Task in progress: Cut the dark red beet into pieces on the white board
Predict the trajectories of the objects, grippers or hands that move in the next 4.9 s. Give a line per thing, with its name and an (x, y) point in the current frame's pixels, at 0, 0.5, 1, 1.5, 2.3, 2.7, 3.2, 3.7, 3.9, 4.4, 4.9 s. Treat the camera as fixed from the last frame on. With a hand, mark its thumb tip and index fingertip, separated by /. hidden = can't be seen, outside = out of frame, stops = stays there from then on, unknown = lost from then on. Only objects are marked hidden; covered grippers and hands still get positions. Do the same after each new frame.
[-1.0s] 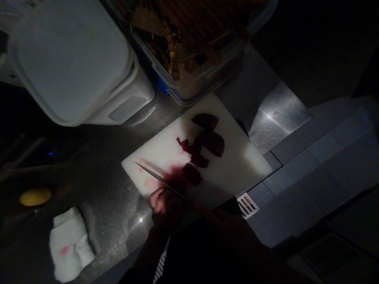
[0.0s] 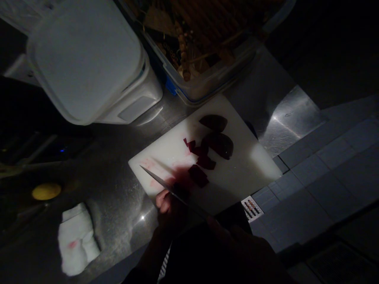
long kitchen knife: (176, 195) (176, 195) (176, 194) (169, 186) (171, 185) (177, 189) (179, 180) (175, 194) stops
left hand: (179, 203)/(175, 194) (179, 201)/(182, 193) (182, 200)/(188, 197) (183, 201)/(188, 198) (183, 200)/(187, 203) (185, 200)/(187, 203) (184, 200)/(186, 203) (182, 202)/(185, 198) (182, 203)/(184, 197) (179, 200)/(183, 196) (183, 201)/(187, 200)
right hand: (234, 253)/(207, 222) (234, 255)/(207, 221) (233, 252)/(204, 220) (222, 232)/(196, 204) (222, 230)/(197, 202) (222, 231)/(197, 203) (227, 225)/(201, 199) (233, 250)/(207, 218) stops

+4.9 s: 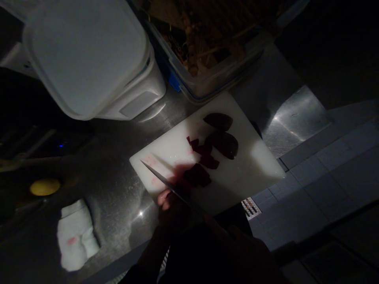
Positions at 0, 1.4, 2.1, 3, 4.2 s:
right hand: (235, 251)/(208, 217) (230, 237)/(202, 207) (228, 236)/(203, 207) (225, 235)/(203, 207) (224, 232)/(203, 206)

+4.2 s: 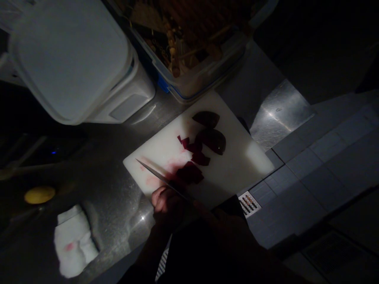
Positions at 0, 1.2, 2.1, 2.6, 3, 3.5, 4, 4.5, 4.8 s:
long kitchen knife: (171, 186) (173, 188) (171, 194) (172, 194) (172, 194) (172, 193) (169, 189) (167, 185) (166, 183)
left hand: (180, 196)/(181, 199) (179, 196)/(180, 200) (175, 201)/(173, 191) (177, 199)/(181, 194) (177, 198)/(182, 193) (177, 197)/(183, 193) (178, 199)/(182, 196) (177, 198)/(181, 198) (177, 199)/(180, 200)
right hand: (219, 227)/(197, 203) (222, 229)/(199, 204) (225, 251)/(200, 219) (230, 252)/(200, 219) (227, 253)/(200, 221) (226, 251)/(199, 219) (223, 240)/(195, 211) (219, 229)/(194, 204) (218, 228)/(194, 202)

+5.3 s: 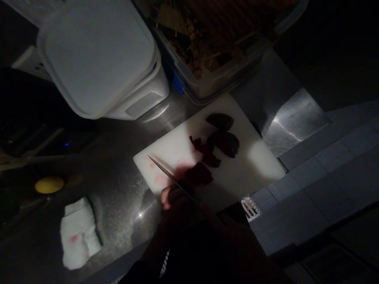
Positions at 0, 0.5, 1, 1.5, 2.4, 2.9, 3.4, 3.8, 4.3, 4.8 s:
right hand: (225, 231)/(201, 204) (225, 224)/(202, 199) (235, 242)/(210, 212) (235, 251)/(211, 218) (232, 247)/(208, 214) (228, 238)/(203, 207) (226, 233)/(202, 205) stops

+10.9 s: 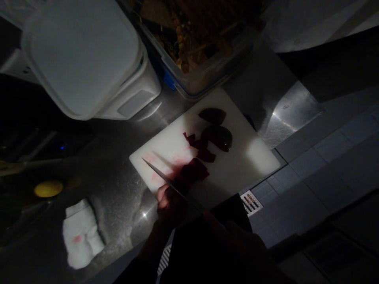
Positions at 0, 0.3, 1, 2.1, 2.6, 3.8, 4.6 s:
long kitchen knife: (177, 191) (177, 191) (173, 185) (175, 182) (176, 181) (176, 190) (175, 189)
left hand: (181, 194)/(185, 189) (182, 194)/(185, 190) (183, 194)/(187, 193) (183, 196)/(185, 196) (184, 195)/(186, 197) (181, 195)/(185, 191) (182, 195)/(186, 191)
right hand: (232, 248)/(203, 216) (232, 247)/(203, 214) (212, 234)/(206, 212) (217, 222)/(197, 201) (220, 222)/(198, 198) (231, 242)/(205, 212) (230, 240)/(203, 210)

